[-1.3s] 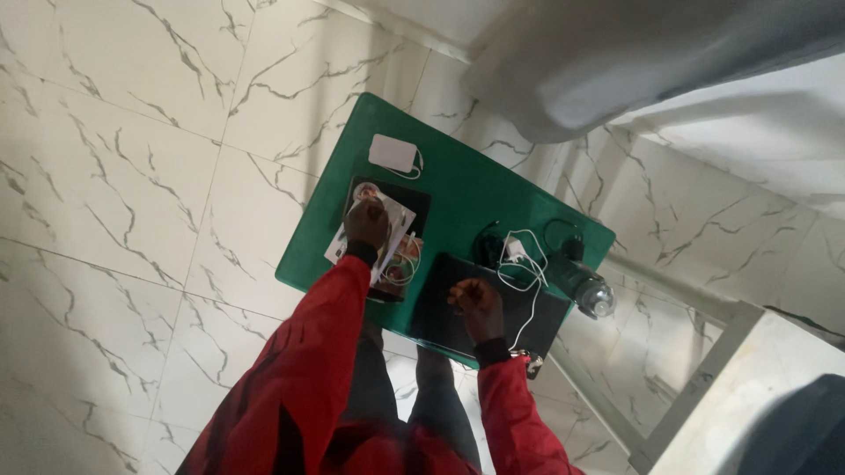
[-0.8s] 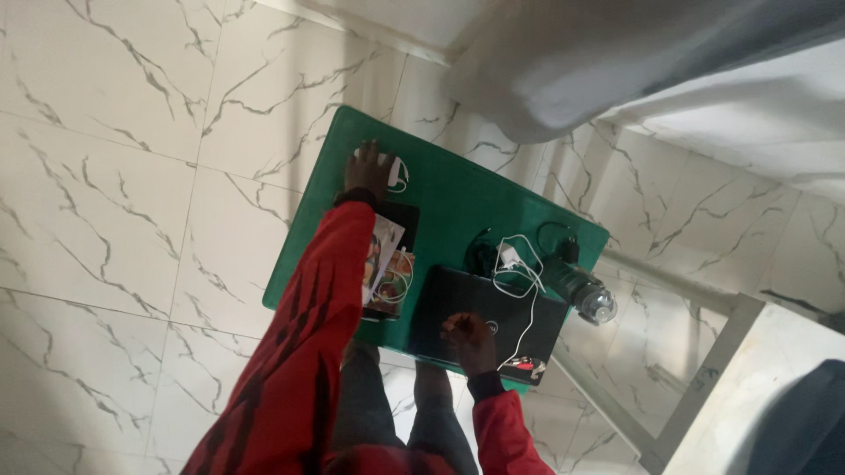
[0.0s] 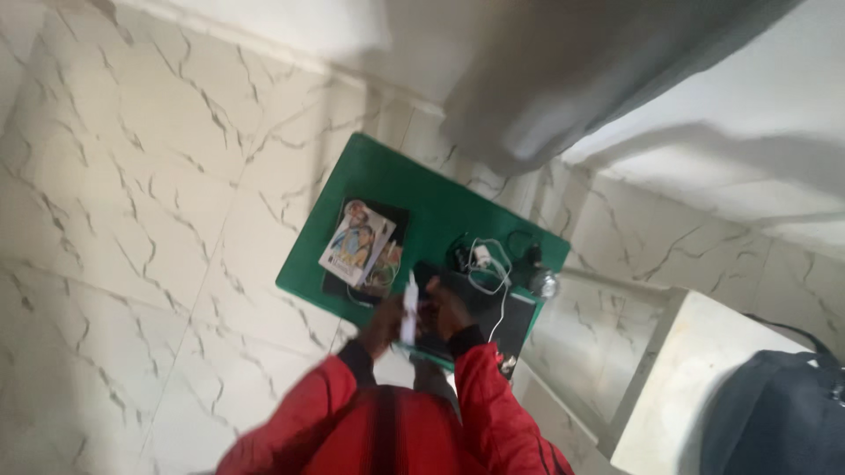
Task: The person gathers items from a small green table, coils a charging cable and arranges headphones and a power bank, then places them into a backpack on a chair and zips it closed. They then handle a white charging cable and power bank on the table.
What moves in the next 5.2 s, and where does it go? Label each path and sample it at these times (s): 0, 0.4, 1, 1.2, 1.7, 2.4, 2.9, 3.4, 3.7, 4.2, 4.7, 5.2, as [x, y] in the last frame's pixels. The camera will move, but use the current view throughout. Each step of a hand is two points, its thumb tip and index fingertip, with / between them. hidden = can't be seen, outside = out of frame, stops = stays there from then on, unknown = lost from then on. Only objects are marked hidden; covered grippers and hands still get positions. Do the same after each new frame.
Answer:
white power bank with cable: [409, 314] [457, 350] [397, 381] [366, 393] outside outside outside outside outside outside outside outside
left hand: [417, 302]/[424, 289] [475, 335]/[465, 319] [405, 357]/[397, 357] [363, 372]/[369, 364] outside/[343, 474] outside outside outside outside outside outside outside
right hand: [431, 272]/[414, 279] [491, 350]/[457, 345] [505, 363]/[495, 367] [495, 382]/[493, 376] outside/[355, 461] outside outside outside outside outside outside outside

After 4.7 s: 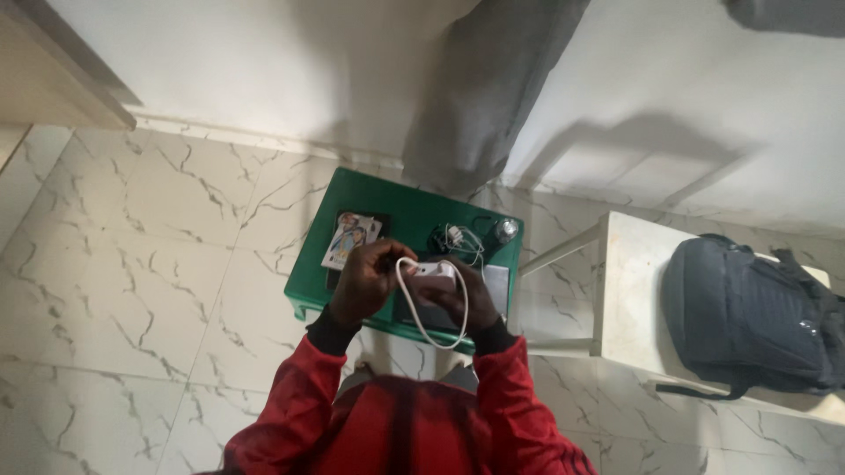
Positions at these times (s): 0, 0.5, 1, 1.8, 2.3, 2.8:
white power bank with cable: [432, 280] [445, 248] [461, 239] [428, 256] [429, 275] [439, 254]
left hand: [414, 266]/[414, 263] [422, 239]/[420, 237] [440, 228]/[440, 228] [406, 223]/[412, 221] [408, 233]/[418, 233] [414, 223]/[428, 218]
right hand: [425, 294]/[425, 272] [434, 263]/[437, 237] [450, 249]/[450, 229] [437, 254]/[430, 228] [458, 246]/[434, 245] [467, 222]/[437, 221]

